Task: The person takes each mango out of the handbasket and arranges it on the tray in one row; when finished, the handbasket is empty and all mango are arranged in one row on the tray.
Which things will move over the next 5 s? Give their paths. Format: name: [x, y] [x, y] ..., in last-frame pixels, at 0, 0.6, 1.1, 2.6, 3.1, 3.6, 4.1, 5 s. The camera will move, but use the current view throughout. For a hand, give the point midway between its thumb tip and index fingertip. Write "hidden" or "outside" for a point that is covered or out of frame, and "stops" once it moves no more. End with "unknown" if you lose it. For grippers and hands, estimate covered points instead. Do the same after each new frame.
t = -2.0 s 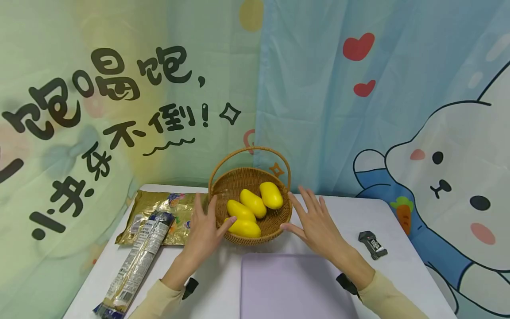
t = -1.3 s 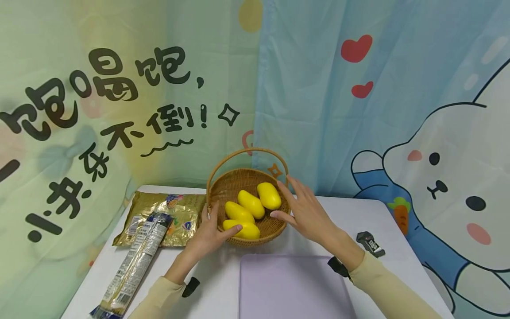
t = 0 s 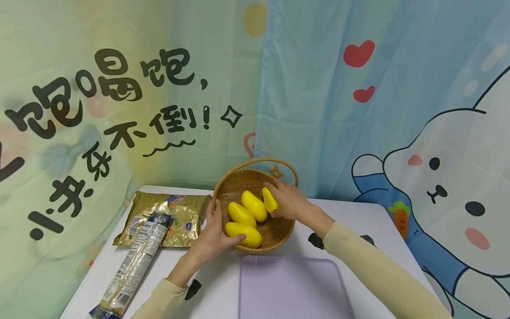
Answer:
yellow mango: [271, 200] [272, 201] [272, 201] [275, 213] [269, 242] [262, 290] [256, 302] [251, 303]
right hand: [273, 198] [275, 203] [274, 204] [276, 213] [272, 243] [263, 288] [258, 300] [264, 286]

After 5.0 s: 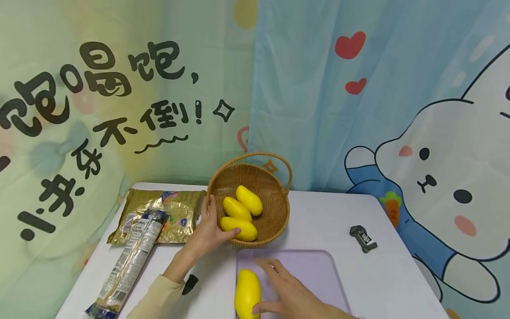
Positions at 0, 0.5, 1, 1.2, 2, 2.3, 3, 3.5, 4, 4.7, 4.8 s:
yellow mango: [249, 200] [249, 200] [249, 200] [249, 200] [249, 199] [247, 199] [246, 198] [247, 192] [254, 187] [276, 200] [280, 205]
right hand: [259, 278] [277, 202] [261, 187] [259, 186] [255, 195] [254, 198] [252, 198] [253, 191] [261, 187] [282, 201] [285, 206]

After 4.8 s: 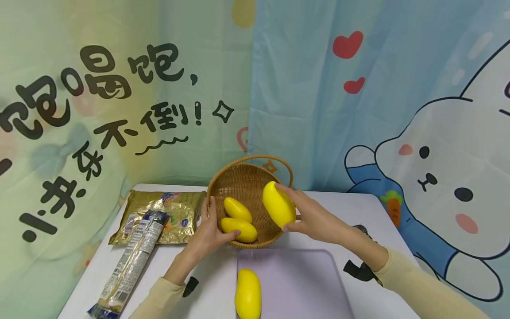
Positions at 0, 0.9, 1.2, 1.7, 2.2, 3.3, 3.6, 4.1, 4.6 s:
yellow mango: [279, 205] [278, 279] [273, 287] [274, 290] stops
right hand: [285, 205] [282, 274] [278, 281] [279, 284] [280, 286] [268, 198] [253, 197] [244, 202] [245, 206]

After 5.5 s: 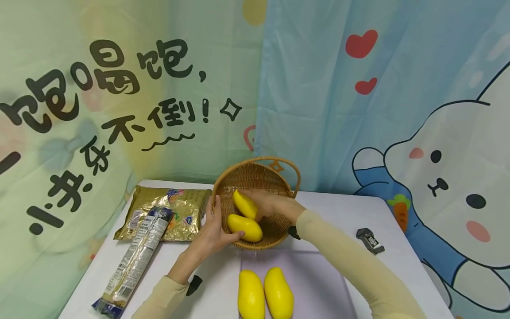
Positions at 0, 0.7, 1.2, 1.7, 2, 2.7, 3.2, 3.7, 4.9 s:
yellow mango: [245, 204] [272, 195] [290, 211] [309, 237] [309, 260] [304, 284] stops
right hand: [253, 204] [278, 195] [298, 211] [316, 235] [316, 255] [312, 279] [313, 280] [315, 280] [298, 204]

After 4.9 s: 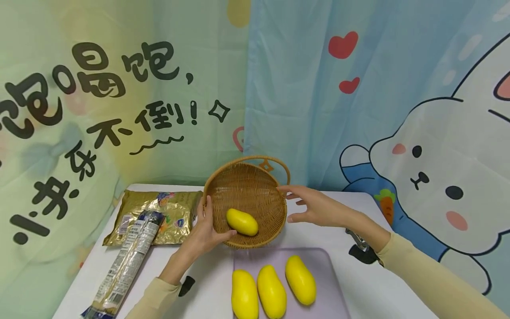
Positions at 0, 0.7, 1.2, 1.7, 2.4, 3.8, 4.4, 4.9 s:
yellow mango: [242, 222] [242, 222] [242, 222] [241, 222] [240, 223] [268, 202] [306, 218] [323, 254]
right hand: [287, 202] [258, 193] [250, 209] [246, 215] [244, 218] [273, 198] [310, 215] [327, 249]

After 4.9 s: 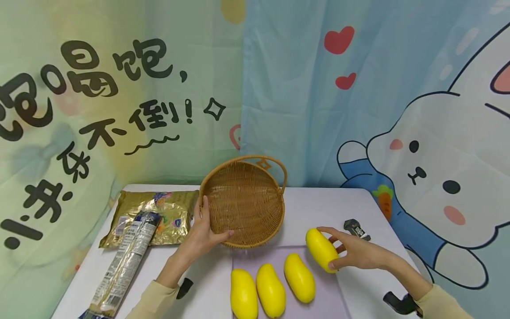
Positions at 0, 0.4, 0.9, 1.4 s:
yellow mango: [322, 250] [322, 270] [322, 274] [322, 274]
right hand: [326, 245] [325, 261] [325, 266] [326, 266]

